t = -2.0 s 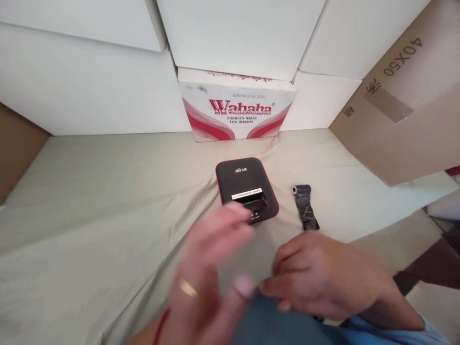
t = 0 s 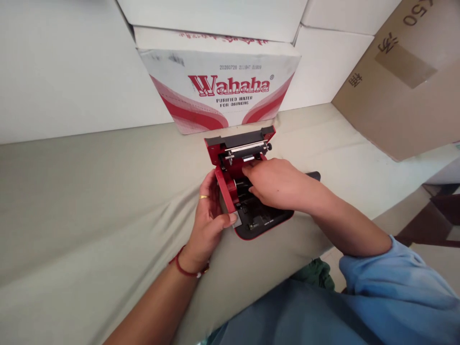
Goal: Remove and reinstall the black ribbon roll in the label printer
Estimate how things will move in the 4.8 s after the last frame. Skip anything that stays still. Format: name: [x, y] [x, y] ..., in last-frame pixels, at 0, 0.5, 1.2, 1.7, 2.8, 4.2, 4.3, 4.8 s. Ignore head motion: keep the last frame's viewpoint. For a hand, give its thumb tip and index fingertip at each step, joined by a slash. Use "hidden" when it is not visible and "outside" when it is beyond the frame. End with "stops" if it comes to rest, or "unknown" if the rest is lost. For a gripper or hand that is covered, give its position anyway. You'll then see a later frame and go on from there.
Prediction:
black and red label printer with hinged lid: [243, 187] [248, 185] [248, 185] [249, 184] [247, 187] [247, 177] [247, 177] [250, 185]
black ribbon roll with white core: [246, 188] [321, 190] [293, 197] stops
black ribbon roll with white core: [313, 176] [313, 181] [312, 185] [355, 201] [246, 184] [254, 188] stops
left hand: [238, 214]/[216, 169] [237, 213]/[219, 169] [228, 204]/[215, 169] [218, 191]/[216, 173] [223, 190]/[220, 170] [260, 227]/[275, 219] [258, 227]/[278, 219] [257, 228]/[275, 222]
right hand: [254, 184]/[246, 182] [315, 196]/[310, 184] [313, 182]/[304, 175] [311, 194]/[303, 177] [250, 177]/[242, 171] [298, 118]/[272, 109] [285, 110]/[256, 106] [284, 188]/[263, 175]

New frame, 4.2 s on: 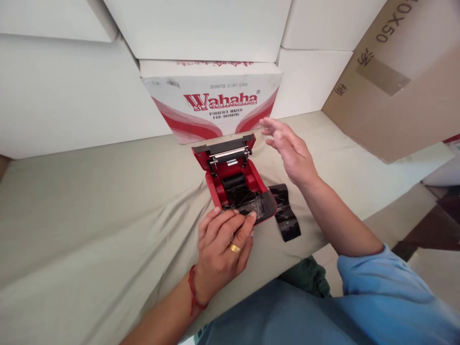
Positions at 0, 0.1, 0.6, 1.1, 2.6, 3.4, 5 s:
black and red label printer with hinged lid: [234, 180] [234, 180] [236, 187] [237, 193] [239, 196] [236, 189] [237, 187]
black ribbon roll with white core: [282, 201] [282, 201] [282, 201] [282, 201] [282, 201] [282, 201] [293, 193]
black ribbon roll with white core: [234, 185] [234, 185] [234, 185] [234, 185] [234, 185] [237, 189] [296, 188]
left hand: [246, 226]/[258, 217] [244, 226]/[261, 217] [244, 227]/[259, 221] [216, 220]/[230, 197] [225, 214]/[200, 174] [225, 214]/[209, 175] [225, 211]/[210, 173]
right hand: [272, 127]/[254, 119] [261, 121]/[240, 118] [265, 188]/[248, 178] [265, 190]/[250, 183] [254, 231]/[251, 227] [243, 183]/[238, 184] [289, 199]/[281, 189]

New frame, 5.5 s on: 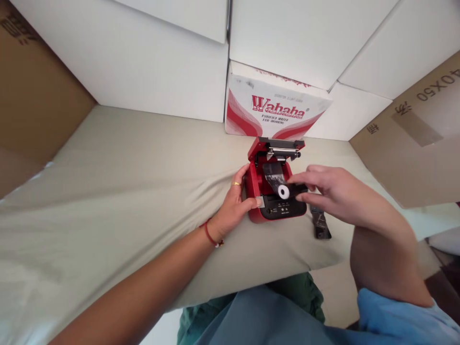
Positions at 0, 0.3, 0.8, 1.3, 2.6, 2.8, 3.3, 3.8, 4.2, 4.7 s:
black ribbon roll with white core: [293, 191] [286, 187] [279, 183] [270, 185] [269, 180] stops
left hand: [259, 200]/[250, 163] [259, 201]/[250, 163] [258, 201]/[250, 163] [259, 201]/[251, 163] [256, 198]/[247, 166] [254, 203]/[252, 175] [263, 218]/[286, 211] [262, 218]/[281, 214] [260, 219]/[276, 216] [247, 204]/[265, 182]

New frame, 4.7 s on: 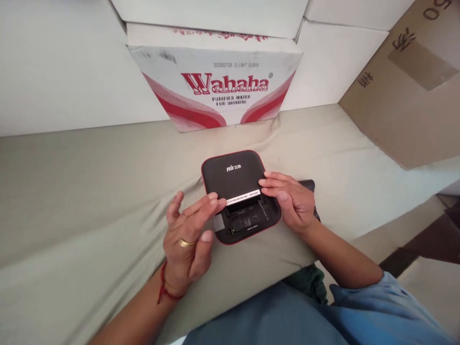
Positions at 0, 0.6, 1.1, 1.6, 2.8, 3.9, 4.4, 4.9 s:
black and red label printer with hinged lid: [239, 195] [239, 195] [239, 197] [236, 189] [238, 187] stops
black ribbon roll with white core: [235, 187] [235, 187] [235, 187] [235, 187] [329, 193] [276, 240] stops
black ribbon roll with white core: [308, 187] [308, 187] [308, 187] [308, 187] [308, 187] [317, 190] [250, 205] [236, 184]
left hand: [207, 229]/[217, 201] [219, 224]/[186, 170] [219, 219]/[190, 167] [220, 220]/[196, 169] [221, 219]/[206, 170] [221, 217]/[207, 170] stops
right hand: [279, 193]/[256, 195] [277, 259]/[255, 233] [274, 246]/[257, 232] [270, 222]/[253, 218] [325, 196]/[316, 182] [317, 195]/[310, 188] [256, 208]/[244, 198] [239, 177]/[232, 172]

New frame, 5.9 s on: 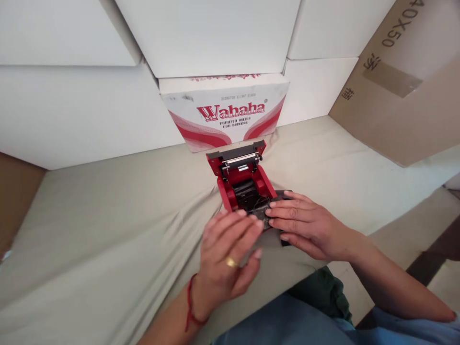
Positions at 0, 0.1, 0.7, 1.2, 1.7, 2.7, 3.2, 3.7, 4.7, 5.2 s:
black and red label printer with hinged lid: [243, 185] [243, 185] [247, 193] [249, 199] [248, 197] [241, 190] [243, 190] [246, 190] stops
black ribbon roll with white core: [285, 238] [285, 238] [285, 238] [285, 238] [285, 238] [285, 238] [285, 238] [285, 238] [317, 211] [250, 193]
black ribbon roll with white core: [245, 193] [245, 193] [245, 193] [245, 193] [245, 193] [245, 193] [244, 194] [318, 193] [313, 194] [313, 194]
left hand: [252, 241]/[260, 218] [262, 244]/[275, 226] [254, 238]/[272, 227] [235, 234]/[244, 206] [231, 224]/[227, 197] [235, 219]/[214, 178] [235, 221]/[220, 179] [235, 219]/[221, 179] [234, 216]/[221, 179] [232, 212]/[218, 179]
right hand: [283, 239]/[266, 229] [284, 231]/[267, 222] [261, 163]/[246, 168] [273, 197]/[255, 196] [279, 217]/[261, 212] [259, 188]/[253, 196] [251, 189]/[249, 191] [296, 190]/[291, 179] [316, 215]/[303, 206] [255, 189]/[247, 185]

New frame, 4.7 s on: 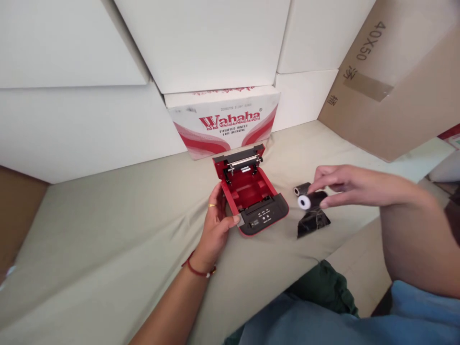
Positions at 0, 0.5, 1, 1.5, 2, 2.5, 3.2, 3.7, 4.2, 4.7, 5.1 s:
black ribbon roll with white core: [313, 203] [251, 194] [247, 194] [247, 193] [247, 193] [247, 193] [247, 193] [247, 193] [247, 193] [248, 196] [251, 196]
left hand: [239, 216]/[223, 183] [236, 212]/[221, 183] [236, 211]/[223, 184] [233, 212]/[219, 186] [255, 230]/[266, 223] [253, 230]/[266, 224] [227, 219]/[234, 195] [235, 218]/[207, 181] [239, 217]/[209, 182] [239, 217]/[220, 183] [241, 216]/[223, 182]
right hand: [313, 207]/[301, 201] [256, 190]/[248, 187] [250, 188]/[242, 181] [279, 231]/[263, 226] [283, 186]/[265, 172] [269, 169]/[253, 176] [273, 195]/[257, 194] [283, 236]/[270, 216] [285, 230]/[270, 217] [252, 185]/[246, 189] [255, 188]/[247, 186]

